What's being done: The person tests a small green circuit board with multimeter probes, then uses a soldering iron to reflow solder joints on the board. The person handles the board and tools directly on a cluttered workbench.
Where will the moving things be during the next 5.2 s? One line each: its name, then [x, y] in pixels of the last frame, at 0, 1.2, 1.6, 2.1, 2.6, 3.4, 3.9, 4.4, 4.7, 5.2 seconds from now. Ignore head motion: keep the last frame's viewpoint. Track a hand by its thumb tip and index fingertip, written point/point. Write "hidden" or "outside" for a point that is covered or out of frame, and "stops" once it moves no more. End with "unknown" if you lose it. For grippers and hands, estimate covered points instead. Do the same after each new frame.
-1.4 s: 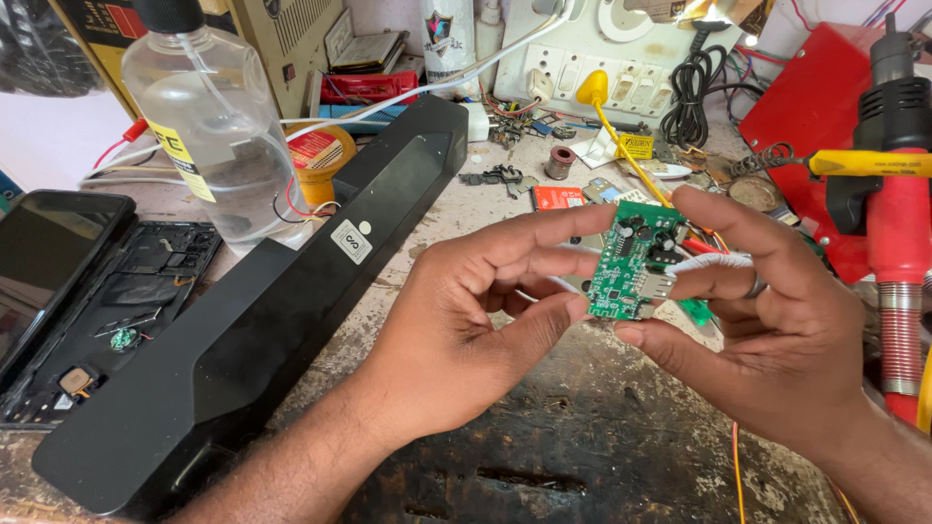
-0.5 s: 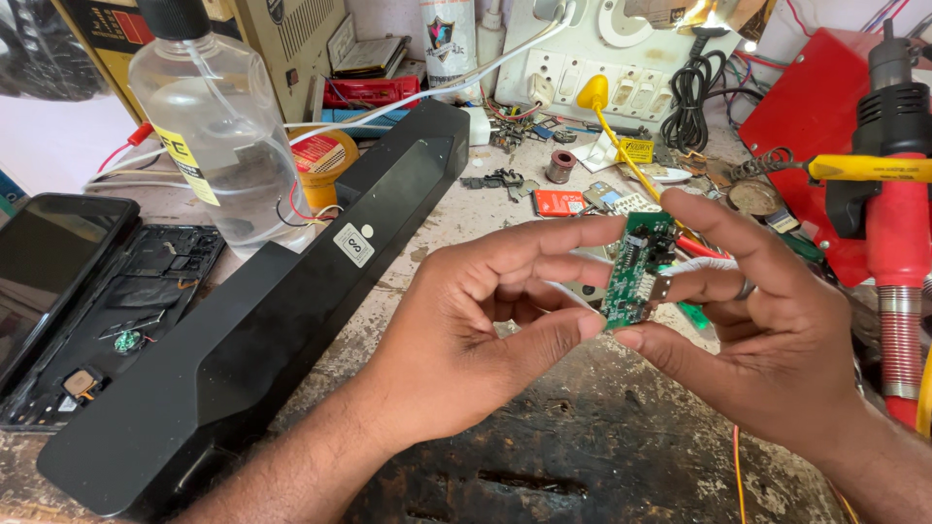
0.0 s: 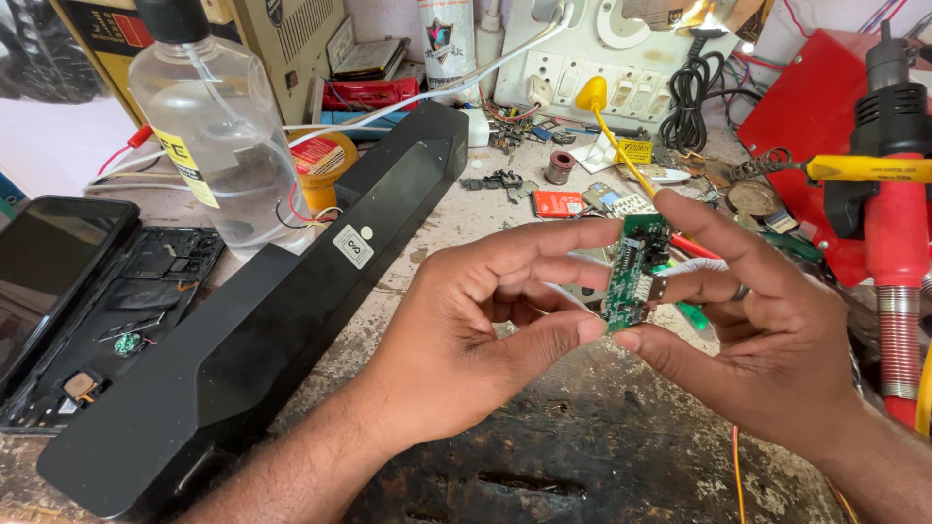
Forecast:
small green circuit board: [636, 271] [620, 293] [621, 297] [617, 289] [627, 285] [634, 284] [628, 281] [628, 280] [628, 281] [639, 262]
left hand: [587, 333]/[606, 228] [578, 311]/[597, 232] [580, 313]/[597, 234] [573, 310]/[590, 231] [586, 310]/[594, 228] [584, 320]/[596, 224] [579, 315]/[596, 221] [580, 314]/[599, 224] [580, 315]/[599, 225] [544, 272]/[564, 187]
right hand: [640, 344]/[672, 209] [630, 372]/[672, 234] [632, 385]/[668, 240] [631, 375]/[666, 232] [644, 369]/[658, 221] [659, 365]/[671, 221] [645, 362]/[676, 214] [642, 358]/[681, 211] [642, 359]/[680, 215] [648, 336]/[697, 202]

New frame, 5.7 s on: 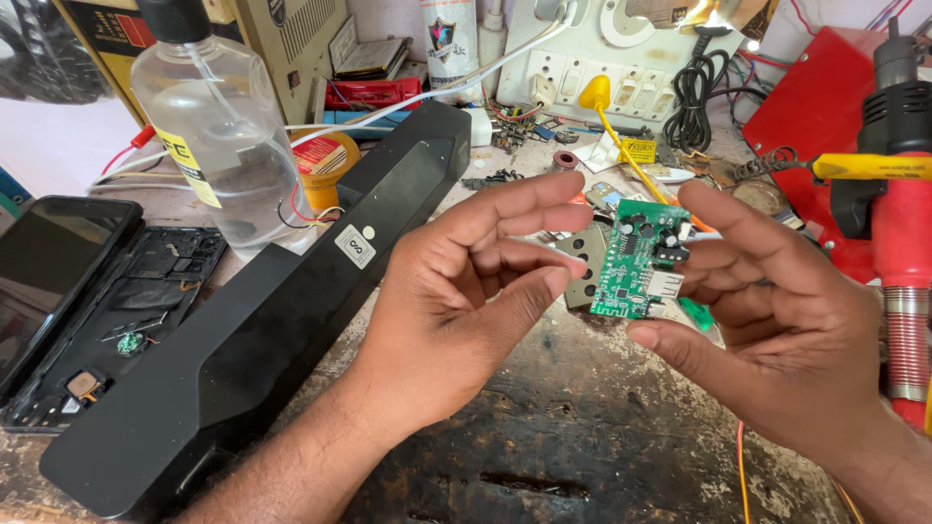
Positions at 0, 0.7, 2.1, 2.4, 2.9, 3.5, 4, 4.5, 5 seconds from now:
small green circuit board: [641, 261] [636, 264] [634, 267] [627, 277] [618, 289] [632, 272] [627, 277] [618, 290] [610, 273]
left hand: [557, 281]/[569, 182] [560, 282]/[571, 182] [549, 291]/[564, 190] [537, 300]/[577, 213] [578, 306]/[599, 210] [563, 285]/[561, 166] [561, 285]/[564, 175] [580, 316]/[613, 220] [584, 318]/[584, 206]
right hand: [654, 335]/[700, 199] [652, 340]/[693, 201] [651, 347]/[692, 203] [643, 352]/[680, 209] [641, 362]/[658, 216] [652, 349]/[680, 210] [648, 351]/[670, 208] [648, 367]/[657, 227] [673, 320]/[670, 232]

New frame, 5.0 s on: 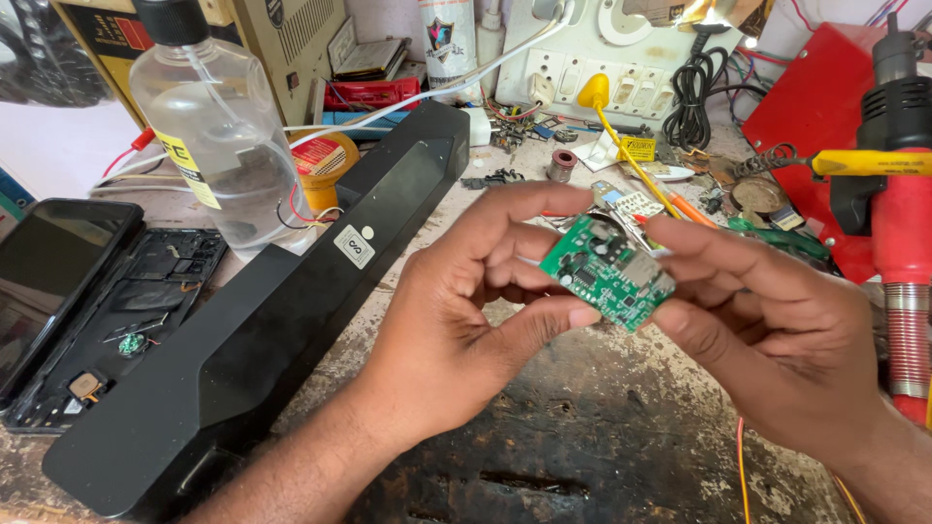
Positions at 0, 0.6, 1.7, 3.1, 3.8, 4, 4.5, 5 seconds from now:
small green circuit board: [607, 271] [625, 263] [626, 268] [555, 236] [550, 268] [551, 269] [557, 243] [537, 273]
yellow soldering iron: [833, 163] [833, 163] [833, 163] [833, 163] [849, 166] [847, 165] [810, 175] [856, 159]
left hand: [580, 315]/[579, 203] [574, 282]/[580, 278] [569, 274]/[582, 265] [537, 281]/[529, 205] [545, 327]/[538, 220] [548, 331]/[544, 213] [539, 241]/[559, 251] [527, 255]/[533, 263]
right hand: [671, 317]/[667, 229] [685, 289]/[660, 275] [667, 291]/[648, 269] [701, 239]/[741, 164] [801, 166]/[811, 172] [805, 169]/[812, 170] [787, 180]/[816, 161] [839, 137]/[842, 143]

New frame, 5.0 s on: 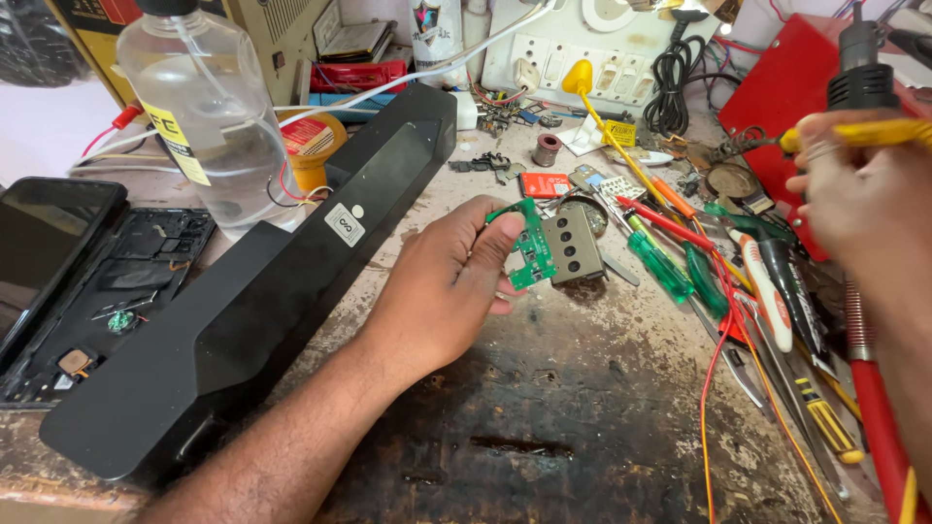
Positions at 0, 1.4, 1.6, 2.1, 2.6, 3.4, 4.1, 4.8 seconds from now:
small green circuit board: [524, 245] [513, 268] [507, 267] [506, 267] [507, 267] [511, 267] stops
yellow soldering iron: [815, 138] [748, 182] [801, 168] [702, 262] [705, 263] [701, 270] [704, 265] [712, 268]
left hand: [515, 226]/[521, 236] [497, 270]/[509, 225] [492, 267]/[504, 225] [493, 266]/[496, 232] [494, 267]/[501, 235] [497, 267]/[507, 232] [498, 265]/[508, 223] [505, 267]/[518, 227]
right hand: [802, 119]/[805, 125] [782, 153]/[778, 165] [881, 137]/[838, 152] [762, 254]/[764, 241] [764, 251]/[764, 243] [762, 263]/[763, 262] [764, 260]/[765, 252] [787, 265]/[774, 259]

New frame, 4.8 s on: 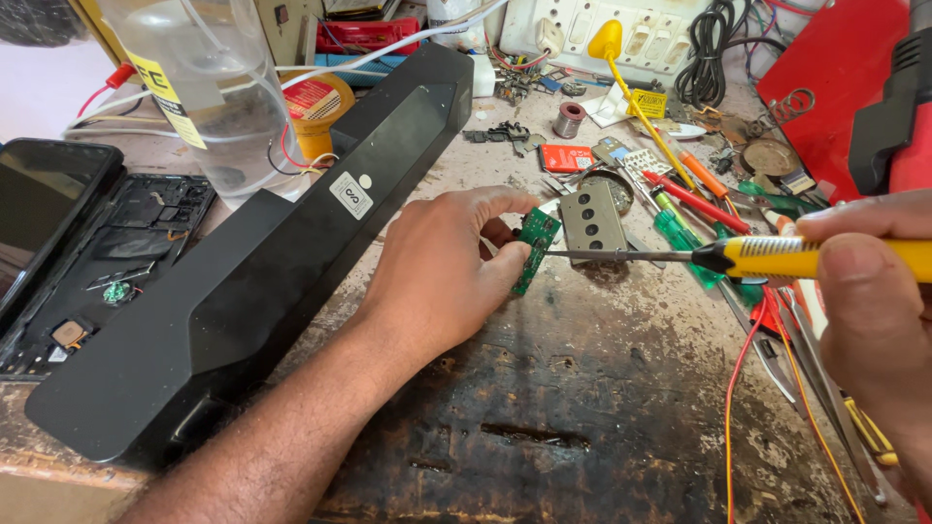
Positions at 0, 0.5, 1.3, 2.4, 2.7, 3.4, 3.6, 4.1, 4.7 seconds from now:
yellow soldering iron: [754, 258] [764, 262] [753, 262] [764, 252] [764, 251] [775, 249] [768, 248] [768, 252] [778, 249]
right hand: [846, 257]/[824, 250] [852, 256]/[828, 251] [847, 270]/[817, 257] [857, 245]/[838, 243] [857, 247]/[836, 240] [888, 238]/[847, 243] [868, 230]/[838, 237] [873, 235]/[840, 241] [887, 232]/[852, 241]

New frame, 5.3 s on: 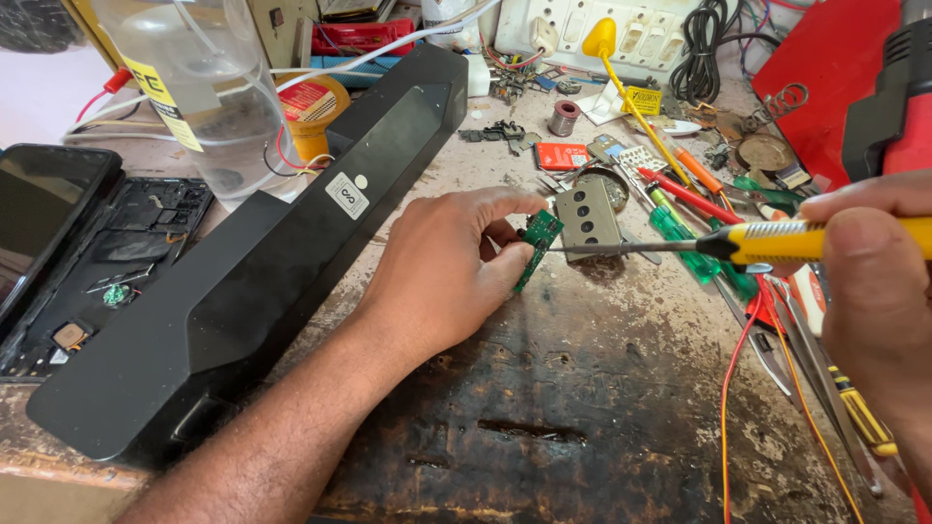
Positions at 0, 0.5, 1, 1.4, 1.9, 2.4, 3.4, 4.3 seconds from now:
small green circuit board: [536, 247] [539, 247] [534, 245] [514, 236] [487, 206] [493, 209] [497, 209] [528, 226]
yellow soldering iron: [757, 242] [762, 246] [765, 240] [788, 383] outside [718, 504] [783, 224] [782, 223]
gray panel with four black buttons: [587, 220] [587, 220] [587, 220] [587, 220] [587, 220] [587, 220] [587, 220] [567, 207]
left hand: [523, 251]/[539, 204] [525, 251]/[541, 204] [521, 251]/[537, 206] [494, 240]/[499, 201] [467, 213]/[464, 166] [467, 220]/[477, 182] [475, 221]/[484, 171] [509, 233]/[526, 195]
right hand: [846, 219]/[822, 227] [861, 235]/[831, 229] [869, 205]/[842, 219] [847, 395]/[837, 402] outside [734, 475]/[746, 459] [751, 207]/[762, 209] [744, 206]/[765, 211]

